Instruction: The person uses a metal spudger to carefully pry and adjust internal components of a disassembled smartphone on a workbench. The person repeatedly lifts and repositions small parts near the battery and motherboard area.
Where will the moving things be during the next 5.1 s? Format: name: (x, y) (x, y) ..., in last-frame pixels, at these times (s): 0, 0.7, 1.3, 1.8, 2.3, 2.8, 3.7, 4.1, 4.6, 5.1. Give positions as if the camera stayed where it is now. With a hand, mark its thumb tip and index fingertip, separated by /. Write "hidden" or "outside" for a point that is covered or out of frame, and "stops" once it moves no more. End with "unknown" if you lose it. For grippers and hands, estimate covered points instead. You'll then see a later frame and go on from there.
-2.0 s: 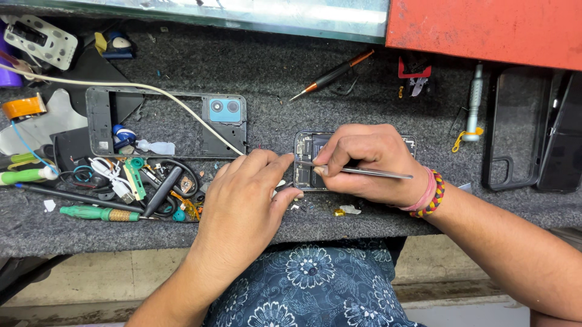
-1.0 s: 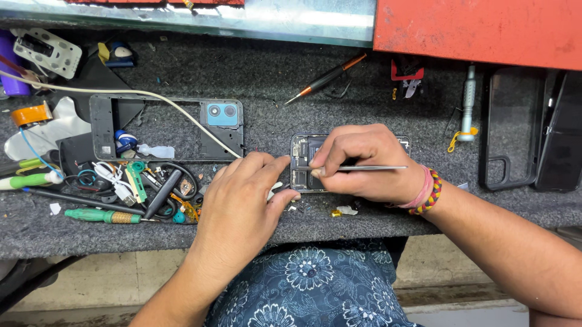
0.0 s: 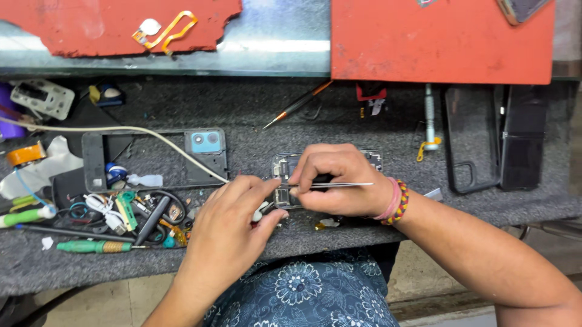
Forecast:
metal tweezers: (328, 184) (356, 158) (349, 177) (477, 204) (468, 230) (458, 227) (392, 138) (386, 158) (431, 226) (412, 204)
opened smartphone with exposed battery: (326, 180) (326, 180) (326, 180) (326, 180) (326, 180) (326, 180) (330, 165) (325, 167) (320, 172) (319, 179)
left hand: (283, 215)/(277, 181) (258, 190)/(263, 178) (270, 200)/(270, 179) (269, 198)/(270, 187) (254, 191)/(250, 186) (262, 190)/(259, 162) (293, 224)/(316, 195) (321, 217)/(344, 185) (337, 205)/(343, 139) (341, 208)/(332, 142)
right hand: (301, 197)/(309, 192) (325, 172)/(332, 163) (324, 167)/(316, 171) (466, 195)/(460, 182) (471, 220)/(458, 204) (465, 201)/(429, 219) (386, 115)/(354, 131) (382, 142)/(356, 158) (402, 210)/(414, 204) (386, 188)/(399, 188)

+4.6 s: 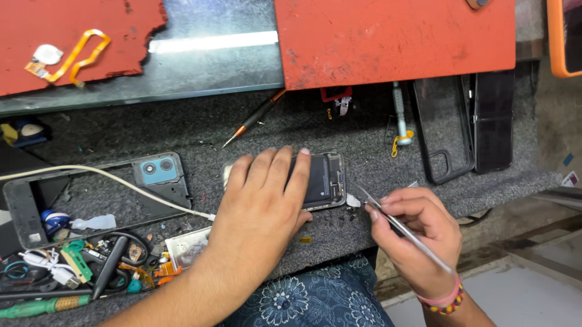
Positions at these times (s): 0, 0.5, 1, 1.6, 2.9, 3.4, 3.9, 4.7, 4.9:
metal tweezers: (404, 228) (383, 210) (374, 208) (377, 206) (375, 209) (369, 205) (366, 200) (366, 199) (366, 195)
left hand: (306, 221)/(302, 152) (311, 222)/(292, 155) stops
right hand: (374, 214)/(385, 208) (355, 195)/(368, 194) (350, 191)/(360, 194) (353, 188)/(363, 190) (351, 190)/(363, 194) (344, 185)/(356, 189) (343, 178)/(353, 183) stops

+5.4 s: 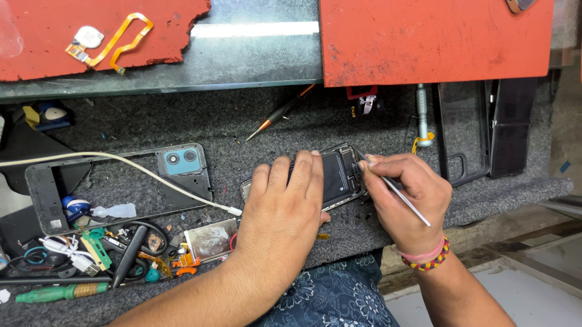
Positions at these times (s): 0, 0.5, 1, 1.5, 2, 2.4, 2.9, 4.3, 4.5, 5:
metal tweezers: (392, 186) (391, 184) (388, 199) (391, 205) (392, 206) (387, 205) (390, 209) (397, 199) (395, 201) (393, 203)
right hand: (366, 167)/(375, 168) (363, 166)/(372, 166) (366, 175)/(377, 181) (370, 184)/(380, 187) (368, 182)/(379, 185) (365, 183)/(375, 183) (367, 184)/(378, 186) (372, 178)/(381, 178) stops

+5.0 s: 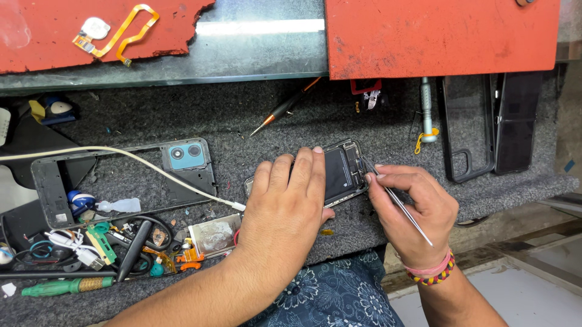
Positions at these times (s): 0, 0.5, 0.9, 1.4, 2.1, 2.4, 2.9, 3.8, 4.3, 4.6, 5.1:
metal tweezers: (397, 200) (396, 199) (396, 201) (399, 197) (418, 213) (433, 204) (418, 179) (406, 168) (402, 166) (398, 165) (406, 154)
left hand: (332, 218)/(315, 149) (332, 217)/(315, 149) (331, 217)/(315, 149) (330, 218)/(315, 149) (350, 213)/(358, 194) (347, 208)/(348, 199) (221, 174)/(217, 148) (289, 235)/(276, 158) (287, 234)/(273, 159) stops
right hand: (372, 178)/(383, 178) (372, 176)/(384, 179) (371, 177)/(381, 178) (374, 175)/(382, 172) (381, 215)/(397, 207) (403, 205)/(416, 197) (381, 172)/(393, 166) (368, 153)/(384, 157) (363, 153)/(376, 155) (358, 154)/(369, 152) (361, 147)/(376, 148)

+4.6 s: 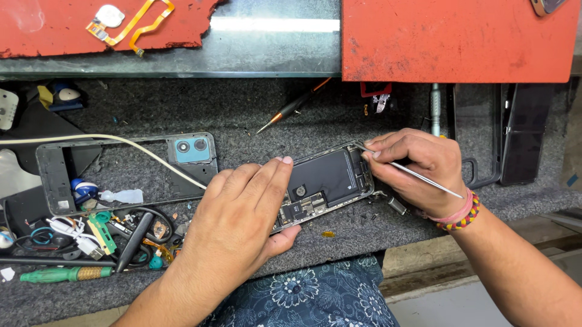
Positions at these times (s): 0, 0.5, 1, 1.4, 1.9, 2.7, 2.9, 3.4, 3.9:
metal tweezers: (408, 171) (416, 161) (398, 176) (395, 178) (400, 179) (428, 156) (421, 158) (411, 160) (408, 159)
right hand: (368, 158)/(380, 157) (371, 151)/(386, 153) (360, 160)/(366, 157) (359, 159)/(366, 159) (362, 158)/(370, 158) (380, 155)/(393, 150) (380, 156)/(393, 154) (371, 156)/(391, 160) (366, 157)/(385, 159)

